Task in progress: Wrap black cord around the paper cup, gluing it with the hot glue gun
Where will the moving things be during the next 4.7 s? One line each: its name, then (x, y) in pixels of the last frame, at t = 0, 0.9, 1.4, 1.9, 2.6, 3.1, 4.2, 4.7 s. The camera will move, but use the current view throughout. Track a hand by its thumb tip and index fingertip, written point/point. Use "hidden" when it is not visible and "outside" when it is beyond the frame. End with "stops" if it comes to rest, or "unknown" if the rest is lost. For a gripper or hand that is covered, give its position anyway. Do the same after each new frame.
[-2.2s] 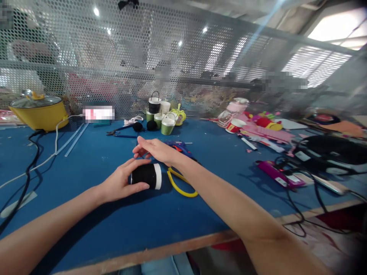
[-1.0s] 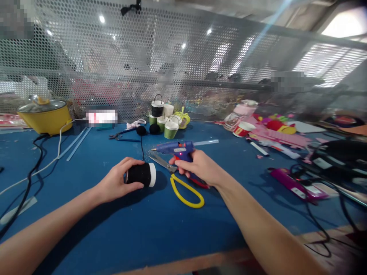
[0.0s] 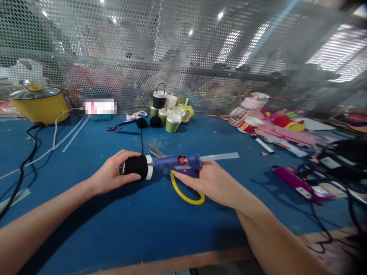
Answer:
blue hot glue gun: (181, 163) (182, 165) (181, 161) (180, 158) (182, 160) (182, 164) (182, 145) (182, 146)
left hand: (139, 174)/(141, 156) (140, 176)/(142, 158) (139, 179)/(144, 161) (138, 181)/(145, 163) (139, 178)/(143, 160) (139, 174)/(140, 156) (139, 178)/(145, 161) (140, 178)/(146, 161)
right hand: (176, 173)/(182, 178) (178, 174)/(182, 178) (177, 170)/(186, 178) (177, 167)/(180, 172) (177, 170)/(186, 177) (177, 174)/(186, 181) (176, 155)/(183, 159) (177, 142)/(190, 152)

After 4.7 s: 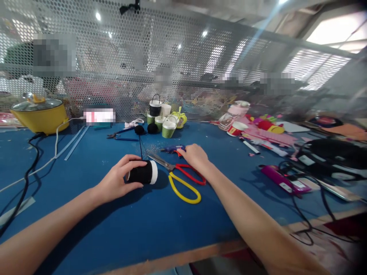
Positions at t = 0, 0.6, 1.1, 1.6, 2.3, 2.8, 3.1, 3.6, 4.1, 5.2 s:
paper cup wrapped in black cord: (143, 173) (143, 174) (145, 179) (148, 178) (148, 177) (147, 177) (147, 175) (141, 164) (144, 173) (143, 178)
left hand: (141, 181)/(147, 165) (143, 183)/(146, 159) (145, 188)/(147, 165) (145, 191)/(150, 167) (146, 191)/(150, 167) (146, 189)/(149, 165) (146, 187)/(148, 163) (142, 176)/(139, 153) (145, 182)/(145, 162) (144, 186)/(147, 167)
right hand: (173, 147)/(185, 155) (146, 147)/(149, 151) (150, 146)/(153, 151) (147, 155)/(151, 159) (145, 159)/(151, 162) (144, 159)/(150, 163) (147, 155)/(153, 162) (148, 158)/(154, 166) (153, 149)/(145, 161) (184, 154)/(183, 148)

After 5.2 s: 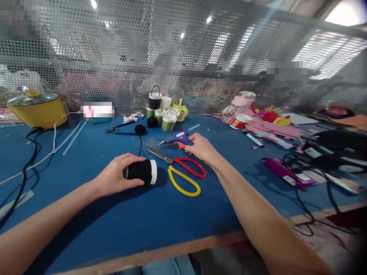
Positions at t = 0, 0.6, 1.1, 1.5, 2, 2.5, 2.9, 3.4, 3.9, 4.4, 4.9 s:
paper cup wrapped in black cord: (142, 172) (136, 164) (136, 164) (136, 165) (137, 167) stops
blue hot glue gun: (179, 139) (179, 154) (177, 158) (176, 158) (177, 161) (179, 160) (180, 158) (180, 157) (179, 158) stops
left hand: (143, 179)/(146, 160) (138, 170)/(137, 154) (139, 170)/(137, 154) (138, 171)/(138, 154) (138, 172)/(139, 155) (139, 176)/(141, 156) (138, 178)/(142, 158) (137, 179)/(143, 159) (137, 178)/(142, 158) stops
right hand: (185, 148)/(184, 142) (173, 162)/(174, 166) (173, 166)/(177, 173) (174, 167)/(175, 170) (174, 168)/(179, 174) (174, 167)/(179, 173) (175, 165)/(178, 171) (175, 164)/(182, 172) (175, 166)/(185, 176) (175, 169)/(179, 174) (176, 169)/(178, 173)

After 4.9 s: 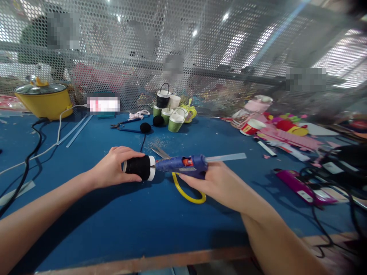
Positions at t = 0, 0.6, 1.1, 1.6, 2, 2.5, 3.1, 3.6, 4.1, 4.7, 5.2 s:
paper cup wrapped in black cord: (140, 168) (142, 170) (142, 170) (140, 168) (140, 167) (145, 172) (148, 175) (147, 179) (149, 183) (149, 179) (148, 178)
blue hot glue gun: (186, 164) (183, 156) (185, 158) (185, 165) (196, 138) (180, 144) (191, 148) stops
ball of black cord: (145, 128) (145, 128) (145, 128) (145, 128) (145, 128) (145, 128) (148, 133) (149, 133) stops
left hand: (140, 177)/(144, 156) (141, 181)/(147, 160) (140, 180)/(146, 158) (141, 178)/(144, 157) (141, 178)/(144, 156) (144, 183)/(151, 163) (145, 185)/(155, 163) (148, 190)/(149, 165) (148, 198)/(153, 167) (145, 192)/(154, 167) (149, 186)/(153, 167)
right hand: (182, 174)/(183, 178) (179, 165)/(189, 174) (180, 167)/(183, 171) (180, 174)/(185, 180) (187, 147)/(194, 153) (176, 141)/(180, 148) (152, 152)/(154, 152) (161, 145)/(164, 147) (157, 149)/(160, 152) (155, 156)/(159, 159) (154, 157)/(157, 159)

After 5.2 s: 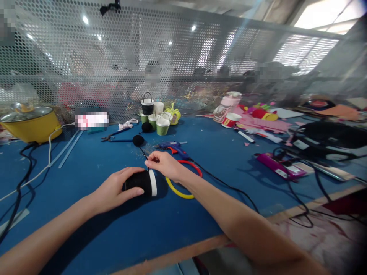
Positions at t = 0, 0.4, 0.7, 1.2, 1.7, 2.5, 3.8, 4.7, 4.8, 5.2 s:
paper cup wrapped in black cord: (141, 183) (140, 183) (143, 184) (142, 180) (143, 180) (135, 171) (142, 185) (140, 181) (140, 180) (136, 176)
ball of black cord: (138, 141) (138, 140) (138, 140) (138, 140) (137, 141) (131, 144) stops
left hand: (143, 191)/(145, 172) (144, 197)/(144, 172) (143, 199)/(146, 173) (143, 195)/(147, 170) (144, 194)/(145, 168) (139, 179)/(136, 160) (143, 197)/(145, 168) (139, 191)/(142, 171) (139, 189)/(142, 170) (135, 185)/(139, 167)
right hand: (145, 163)/(148, 164) (143, 163)/(148, 164) (144, 163)/(148, 164) (146, 159)/(150, 161) (145, 158)/(149, 163) (140, 169)/(143, 170) (135, 149)/(130, 162) (176, 153)/(178, 152) (176, 155)/(177, 152) (171, 150)/(175, 153)

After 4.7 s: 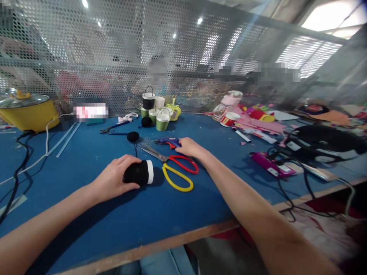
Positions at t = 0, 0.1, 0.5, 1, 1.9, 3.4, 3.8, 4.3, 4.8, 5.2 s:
paper cup wrapped in black cord: (139, 173) (138, 172) (135, 168) (133, 164) (133, 164) (136, 167) (135, 165) (134, 164) (136, 167) (134, 164)
blue hot glue gun: (173, 143) (172, 142) (175, 136) (171, 154) (171, 162) (172, 152) (174, 156) (174, 157) (171, 151) (172, 135)
left hand: (138, 182)/(142, 163) (137, 181)/(141, 163) (133, 176)/(138, 159) (131, 173)/(134, 156) (131, 173)/(134, 156) (131, 171)/(138, 162) (131, 172)/(136, 158) (132, 173)/(135, 156) (133, 173)/(138, 160) (132, 171)/(136, 157)
right hand: (175, 148)/(177, 147) (175, 150)/(175, 147) (171, 144)/(175, 148) (165, 164)/(173, 169) (168, 167)/(170, 168) (168, 160)/(170, 164) (171, 164)/(170, 170) (170, 164)/(169, 167) (166, 160)/(166, 162) (168, 148)/(173, 149)

